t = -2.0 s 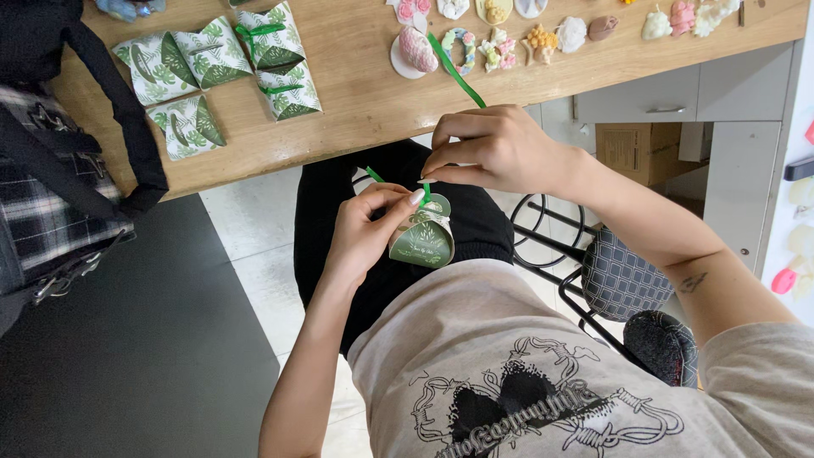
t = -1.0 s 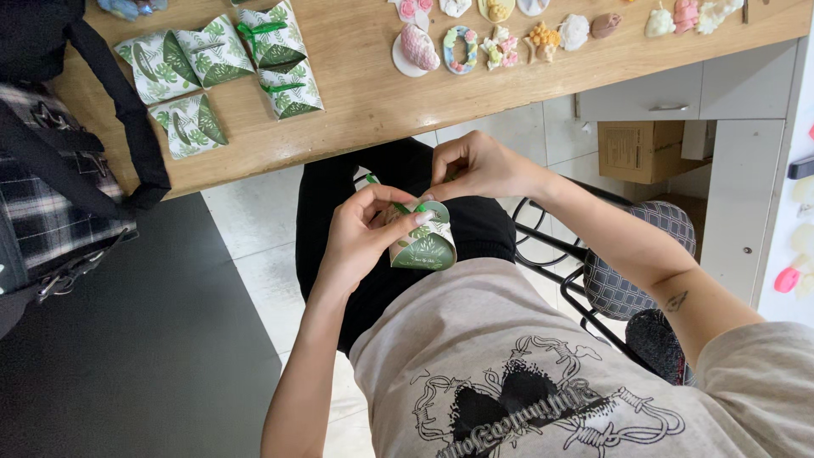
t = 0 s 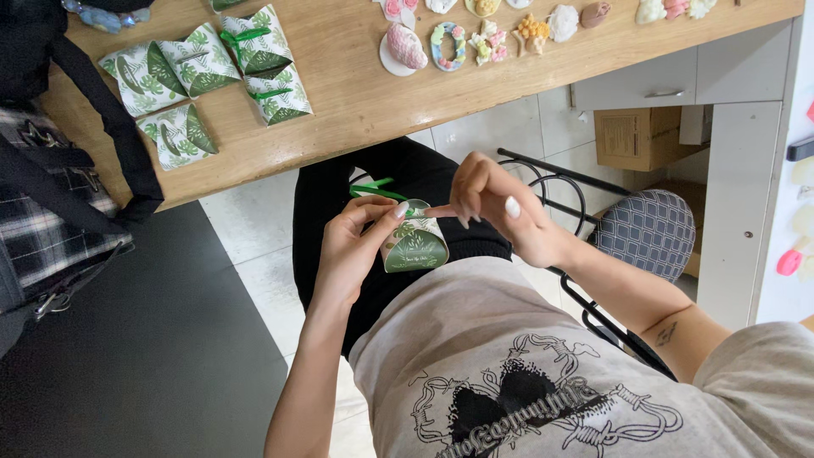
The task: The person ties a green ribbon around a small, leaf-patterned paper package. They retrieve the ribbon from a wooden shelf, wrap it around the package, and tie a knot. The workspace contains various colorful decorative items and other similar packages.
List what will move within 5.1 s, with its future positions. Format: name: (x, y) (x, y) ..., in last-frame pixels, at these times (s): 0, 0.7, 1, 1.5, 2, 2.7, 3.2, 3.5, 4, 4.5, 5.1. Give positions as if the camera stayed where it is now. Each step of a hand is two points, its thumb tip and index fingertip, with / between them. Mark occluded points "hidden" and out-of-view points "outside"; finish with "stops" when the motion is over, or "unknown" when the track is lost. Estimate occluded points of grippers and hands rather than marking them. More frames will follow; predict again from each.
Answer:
green ribbon: (410, 210) (417, 203) (415, 213) (433, 229) (413, 213) (413, 217) (422, 206) (412, 202) (415, 208) (428, 201) (417, 201)
left hand: (400, 211)/(402, 215) (405, 214)/(406, 215) (405, 214)/(405, 216) (399, 212)/(402, 216) (395, 217)/(399, 220) (399, 219)/(404, 222) (403, 217)/(409, 221) (407, 222)/(412, 222) (410, 233)/(409, 224) stops
right hand: (517, 203)/(473, 213) (479, 232)/(449, 228) (479, 194)/(448, 223) (516, 228)/(503, 225) (444, 211)/(410, 215) (435, 224)/(412, 224) (433, 197)/(429, 194) (417, 184)/(413, 184) (420, 197)/(424, 203) (445, 167)/(449, 171) (414, 163)/(413, 162)

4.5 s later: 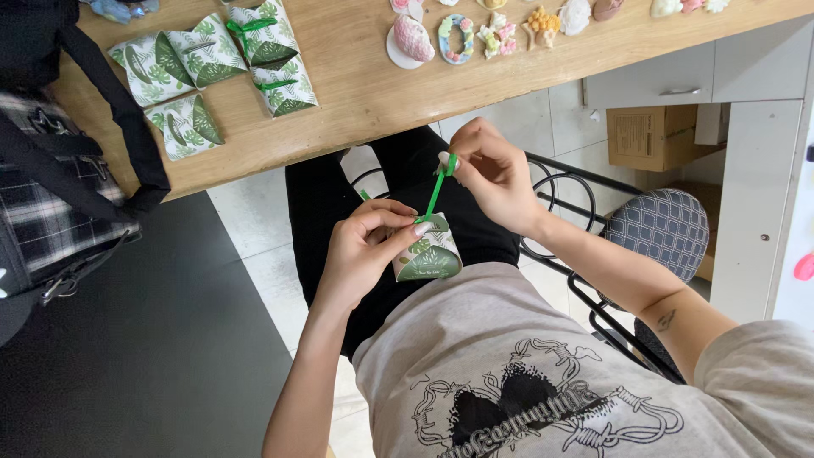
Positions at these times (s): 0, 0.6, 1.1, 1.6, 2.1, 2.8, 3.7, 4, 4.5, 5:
green ribbon: (432, 200) (421, 199) (418, 211) (420, 203) (412, 204) (419, 222) (431, 242) (428, 236) (418, 223) (421, 227)
left hand: (416, 233)/(415, 226) (418, 232)/(417, 224) (420, 230)/(410, 213) (415, 222)/(417, 225) (409, 222)/(413, 225) (411, 223)/(413, 223) (404, 217)/(408, 221) (403, 217)/(408, 218) (406, 216)/(409, 217) (410, 218)/(412, 219)
right hand: (449, 165)/(453, 168) (418, 161)/(417, 160) (428, 199)/(430, 199) (429, 194)/(428, 187) (532, 182)/(508, 191) (484, 213)/(462, 212) (479, 191)/(468, 174) (465, 254)/(429, 224) (446, 244)/(418, 231) (431, 246)/(425, 236)

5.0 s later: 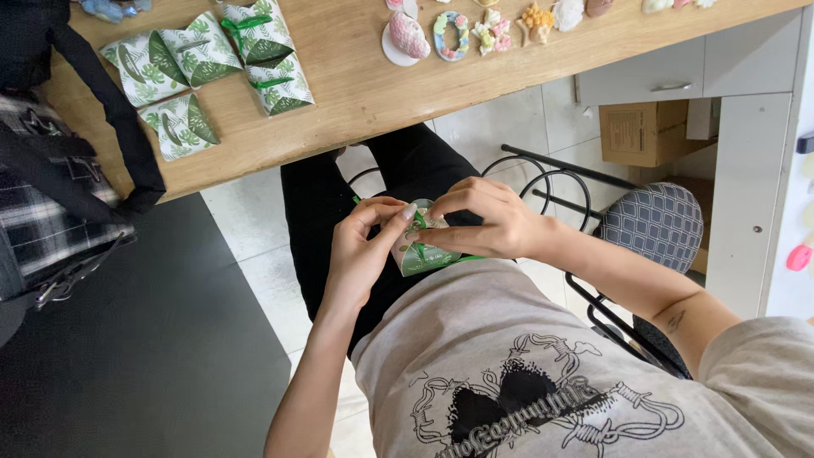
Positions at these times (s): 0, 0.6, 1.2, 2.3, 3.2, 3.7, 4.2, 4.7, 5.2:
green ribbon: (420, 223) (467, 227) (428, 203) (423, 211) (424, 210) (425, 210) (420, 205) (451, 226) (439, 231)
right hand: (430, 242)/(424, 232) (459, 236)/(458, 201) (427, 183)/(432, 175) (409, 184)/(401, 182) (540, 164)/(469, 173) (510, 191)/(451, 189) (477, 227)/(440, 210) (577, 221)/(507, 219) (464, 205)/(458, 194)

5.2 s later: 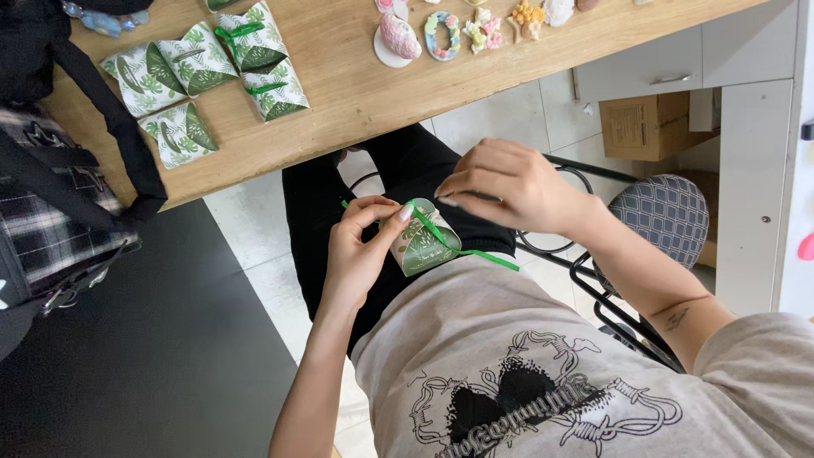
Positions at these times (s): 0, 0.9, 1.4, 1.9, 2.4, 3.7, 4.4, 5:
green ribbon: (432, 229) (421, 201) (419, 197) (419, 208) (424, 208) (419, 211) (415, 213) (422, 220)
right hand: (453, 203)/(447, 192) (443, 196)/(437, 190) (426, 176)/(415, 175) (416, 208)/(410, 207) (414, 206)/(411, 206) (501, 195)/(456, 218) (467, 216)/(445, 226) (456, 230)/(468, 219)

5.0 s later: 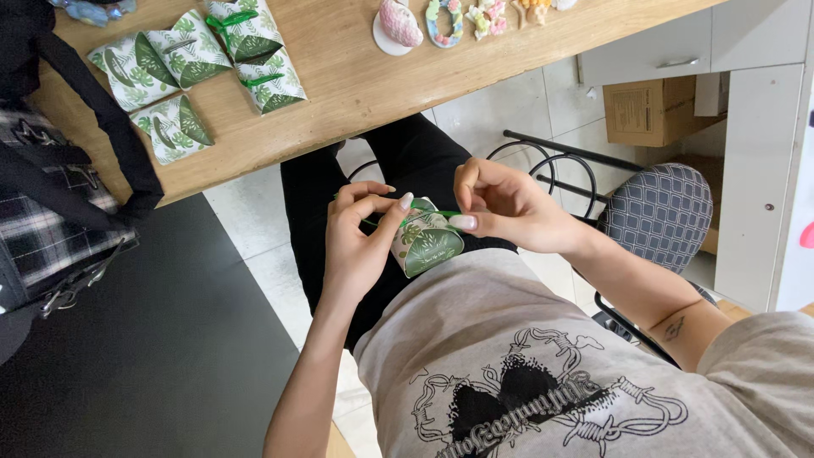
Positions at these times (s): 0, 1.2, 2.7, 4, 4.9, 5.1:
green ribbon: (424, 214) (429, 214) (431, 204) (425, 204) (421, 194) (420, 201)
right hand: (459, 225)/(471, 213) (447, 224)/(458, 219) (457, 200)/(440, 193) (426, 198)/(422, 195) (424, 181)/(425, 157) (464, 168)/(454, 173)

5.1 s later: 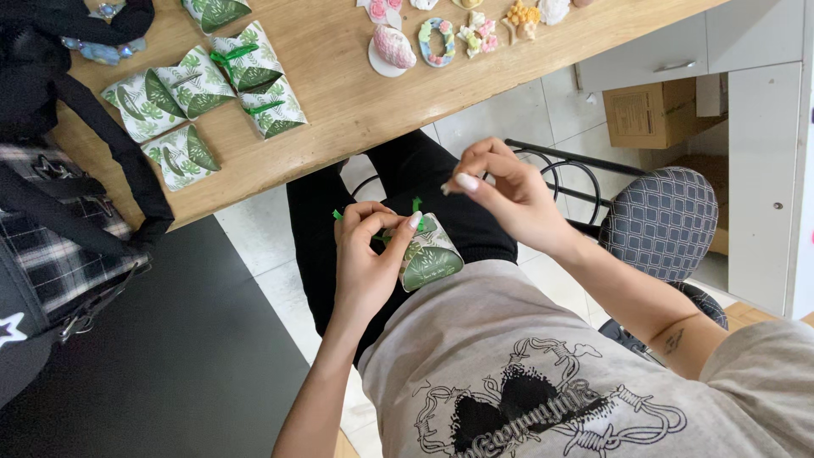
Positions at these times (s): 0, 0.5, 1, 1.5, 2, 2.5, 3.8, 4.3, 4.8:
green ribbon: (418, 215) (419, 222) (424, 219) (425, 219) (425, 221) (438, 239) (435, 223) (432, 213) (426, 218)
right hand: (458, 182)/(449, 187) (524, 191)/(477, 220) (511, 202)/(467, 223) (506, 209)/(463, 217) (484, 202)/(453, 217) (515, 209)/(475, 224) (460, 229)/(458, 222) (447, 199)/(451, 192) (418, 213)/(415, 208)

